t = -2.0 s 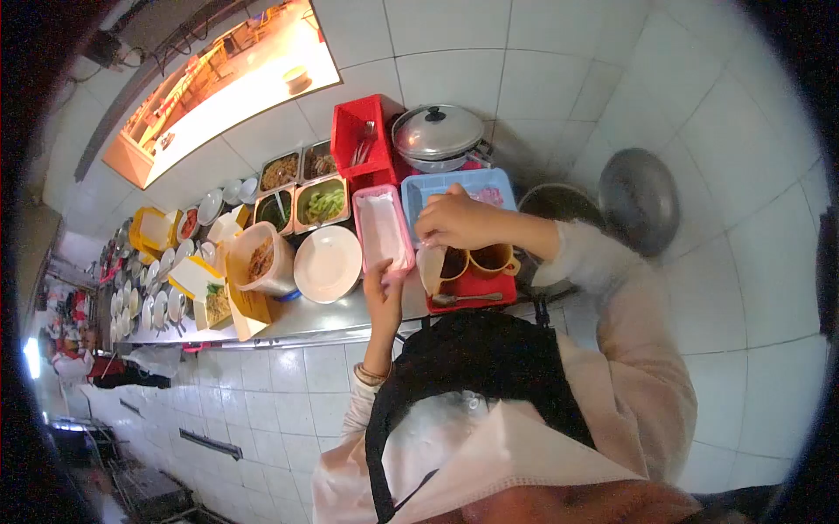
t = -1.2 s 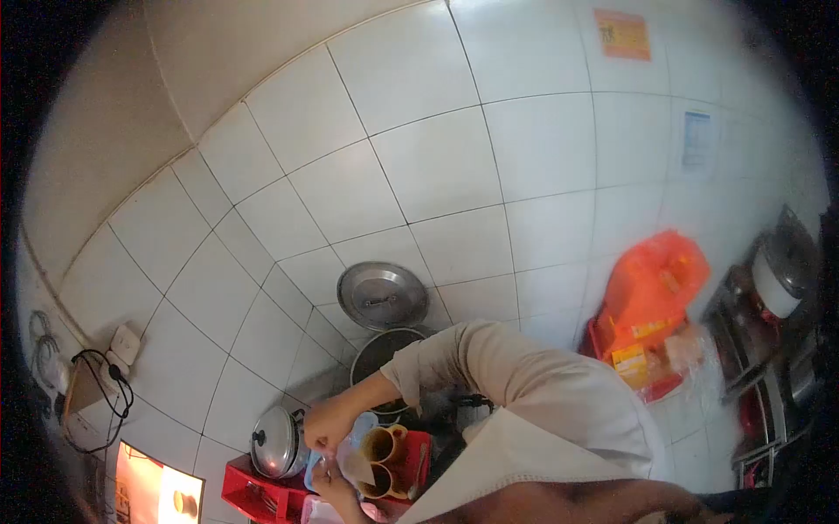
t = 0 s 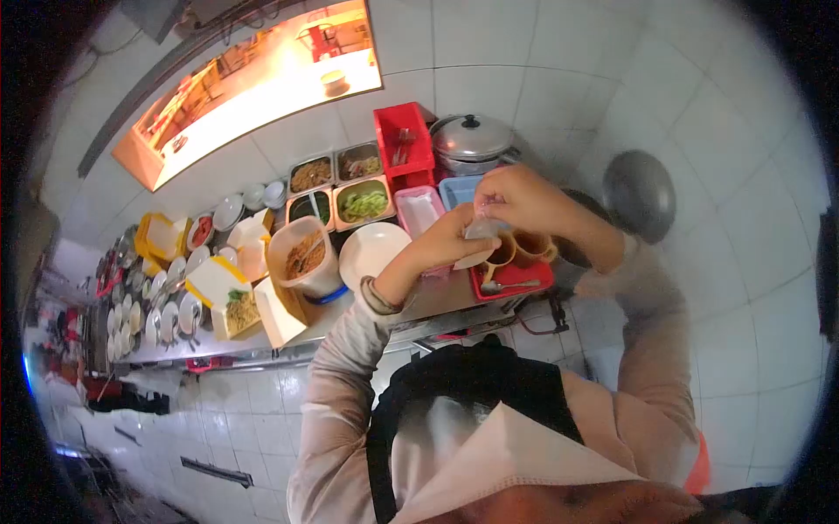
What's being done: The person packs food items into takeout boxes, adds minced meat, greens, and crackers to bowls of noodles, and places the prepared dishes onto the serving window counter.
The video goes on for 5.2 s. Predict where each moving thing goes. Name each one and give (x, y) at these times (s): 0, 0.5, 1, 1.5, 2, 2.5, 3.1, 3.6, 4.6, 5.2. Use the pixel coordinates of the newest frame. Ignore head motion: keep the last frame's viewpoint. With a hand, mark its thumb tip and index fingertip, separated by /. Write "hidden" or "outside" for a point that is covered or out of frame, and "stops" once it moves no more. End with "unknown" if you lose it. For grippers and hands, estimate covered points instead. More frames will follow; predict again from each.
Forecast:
small plastic bag of broth: (477, 249) (462, 253) (447, 286) (350, 408) (293, 431) (297, 415) (258, 434) (205, 396) (134, 354) (127, 360)
left hand: (489, 233)/(491, 219) (470, 225)/(471, 212) (440, 260)/(429, 250) (305, 388)/(322, 386) (264, 429)/(263, 423) (280, 402)/(263, 377) (246, 420)/(217, 408) (202, 383)/(179, 376) (138, 344)/(112, 318) (127, 354)/(104, 332)
right hand: (486, 208)/(485, 203) (496, 191)/(482, 171) (446, 245)/(429, 236) (317, 355)/(306, 352) (271, 378)/(270, 381) (292, 398)/(289, 394) (252, 421)/(244, 418) (203, 395)/(193, 391) (137, 346)/(133, 337) (134, 351)/(128, 341)

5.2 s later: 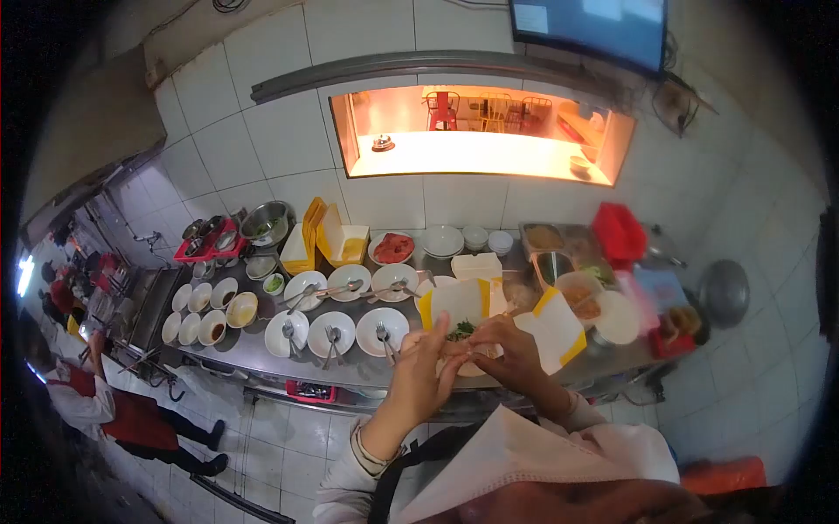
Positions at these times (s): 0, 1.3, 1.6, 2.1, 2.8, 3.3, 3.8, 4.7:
small plastic bag of broth: (465, 365) (434, 412) (410, 433) (379, 463) (364, 468) (385, 441) (394, 439) (385, 436)
left hand: (460, 356)/(441, 309) (417, 396)/(397, 370) (394, 420)/(390, 415) (370, 455)/(367, 444) (359, 457)/(356, 448) (383, 424)/(379, 424) (385, 419)/(382, 411) (376, 422)/(371, 417)
right hand: (471, 354)/(473, 336) (420, 379)/(422, 379) (408, 400)/(410, 401) (380, 436)/(378, 440) (365, 442)/(365, 442) (389, 420)/(385, 415) (399, 417)/(399, 415) (386, 415)/(390, 407)

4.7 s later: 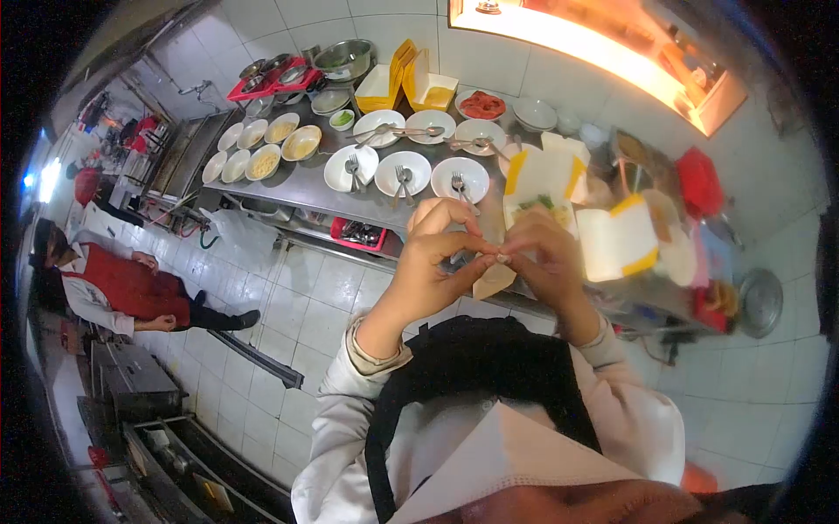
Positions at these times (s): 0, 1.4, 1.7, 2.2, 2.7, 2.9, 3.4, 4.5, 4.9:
small plastic bag of broth: (493, 278) (573, 300) (633, 321) (726, 332) (738, 317) (735, 308) (732, 289) (702, 313) (715, 313)
clear plastic sheet: hidden hidden hidden hidden hidden hidden (728, 249) (704, 250) (734, 256)
left hand: (487, 259)/(488, 249) (580, 284)/(585, 274) (637, 304)/(640, 302) (729, 323)/(733, 321) (744, 307)/(750, 305) (740, 296)/(742, 289) (732, 282)/(734, 278) (700, 312)/(700, 308) (719, 307)/(716, 306)
right hand: (498, 253)/(509, 242) (586, 289)/(596, 286) (640, 315)/(648, 311) (727, 328)/(731, 326) (736, 313)/(738, 309) (736, 305)/(737, 300) (726, 257)/(724, 256) (714, 236)/(714, 237) (743, 249)/(742, 251)

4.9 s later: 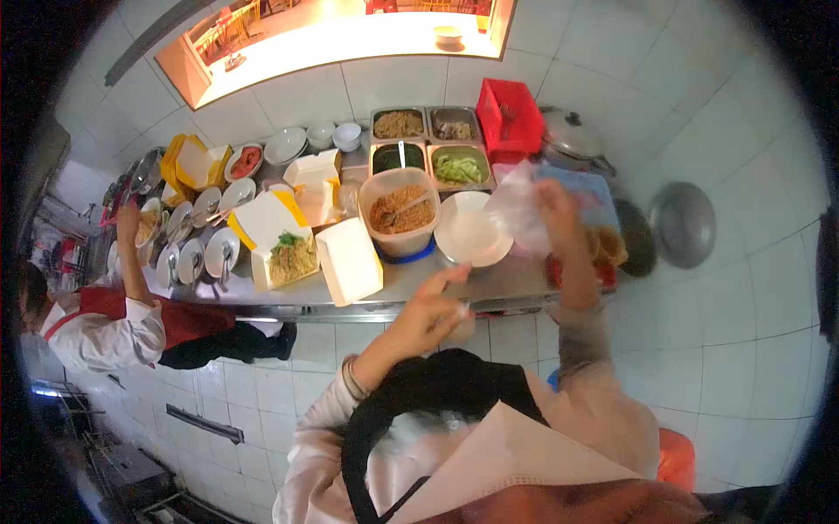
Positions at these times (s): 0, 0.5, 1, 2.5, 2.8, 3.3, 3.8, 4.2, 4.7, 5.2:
small plastic bag of broth: (460, 325) (440, 321) (461, 336) (401, 333) (444, 353) (433, 364) (440, 366) (420, 342) (294, 380) (224, 380)
clear plastic sheet: (515, 210) (462, 282) (459, 295) (434, 298) (469, 316) (499, 322) (507, 320) (436, 300) (322, 364) (211, 398)
left hand: (466, 314)/(465, 311) (449, 308)/(454, 309) (467, 311)/(468, 312) (399, 314)/(401, 317) (449, 339)/(446, 335) (454, 343)/(442, 343) (464, 348)/(455, 348) (404, 336)/(399, 333) (298, 371)/(293, 371) (210, 419)/(204, 414)
right hand: (533, 192)/(533, 195) (472, 286)/(477, 276) (475, 309)/(474, 294) (470, 302)/(480, 302) (483, 273)/(492, 274) (534, 268)/(531, 261) (560, 245)/(558, 248) (475, 256)/(475, 248) (295, 331)/(290, 313) (207, 384)/(216, 378)

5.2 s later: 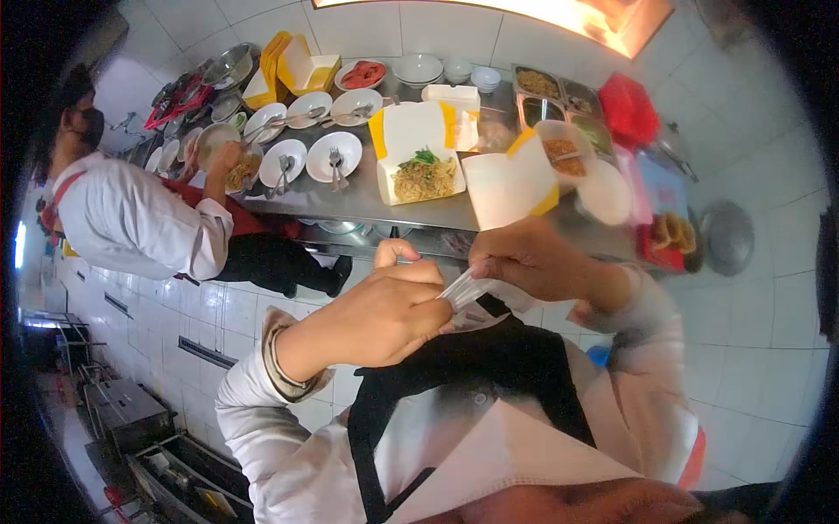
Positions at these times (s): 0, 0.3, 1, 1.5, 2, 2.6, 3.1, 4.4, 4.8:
small plastic bag of broth: (476, 269) (408, 267) (446, 209) (618, 198) (678, 200) (671, 180) (653, 195) hidden hidden
clear plastic sheet: (482, 288) (450, 278) (490, 232) (616, 272) (707, 272) (706, 277) (704, 263) (678, 221) (576, 209)
small empty clear plastic bag: hidden hidden hidden hidden hidden hidden (635, 205) (663, 237) (577, 250)
left hand: (441, 327)/(433, 321) (409, 333)/(400, 322) (425, 233)/(424, 247) (593, 252)/(590, 249) (684, 197)/(681, 197) (677, 167)/(672, 165) (650, 189)/(650, 184) (670, 201)/(650, 201) (553, 193)/(549, 200)
right hand: (477, 268)/(481, 263) (449, 250)/(457, 243) (512, 204)/(517, 204) (666, 265)/(667, 262) (731, 299)/(729, 301) (731, 278)/(728, 279) (724, 268)/(722, 271) (692, 197)/(689, 188) (596, 178)/(586, 157)

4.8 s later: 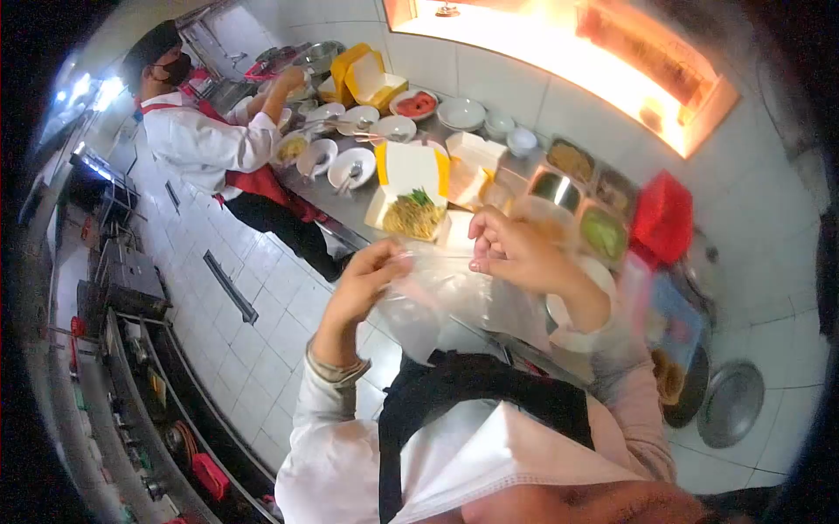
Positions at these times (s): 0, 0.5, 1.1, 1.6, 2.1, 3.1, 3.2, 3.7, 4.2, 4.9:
small plastic bag of broth: hidden hidden hidden hidden (649, 329) (378, 200) (377, 198) (391, 208) stops
clear plastic sheet: (472, 291) (400, 216) (398, 209) (413, 217) stops
small empty clear plastic bag: (412, 322) (356, 247) hidden hidden hidden hidden hidden (386, 262) (629, 322) hidden
left hand: (408, 258)/(405, 264) (367, 198)/(365, 196) (377, 222)/(372, 215) (381, 226)/(379, 215) (383, 214)/(381, 201) (363, 235)/(364, 220) (367, 236)/(369, 221) (391, 238)/(397, 234) (649, 464)/(654, 468) (628, 490)/(639, 499)
right hand: (473, 262)/(475, 237) (416, 202)/(417, 194) (409, 205)/(405, 186) (546, 186)/(549, 180) (649, 324)/(655, 325) (393, 189)/(399, 190) (385, 181)/(391, 183) (378, 266)/(386, 243) (637, 318)/(642, 312) (630, 244)/(632, 242)

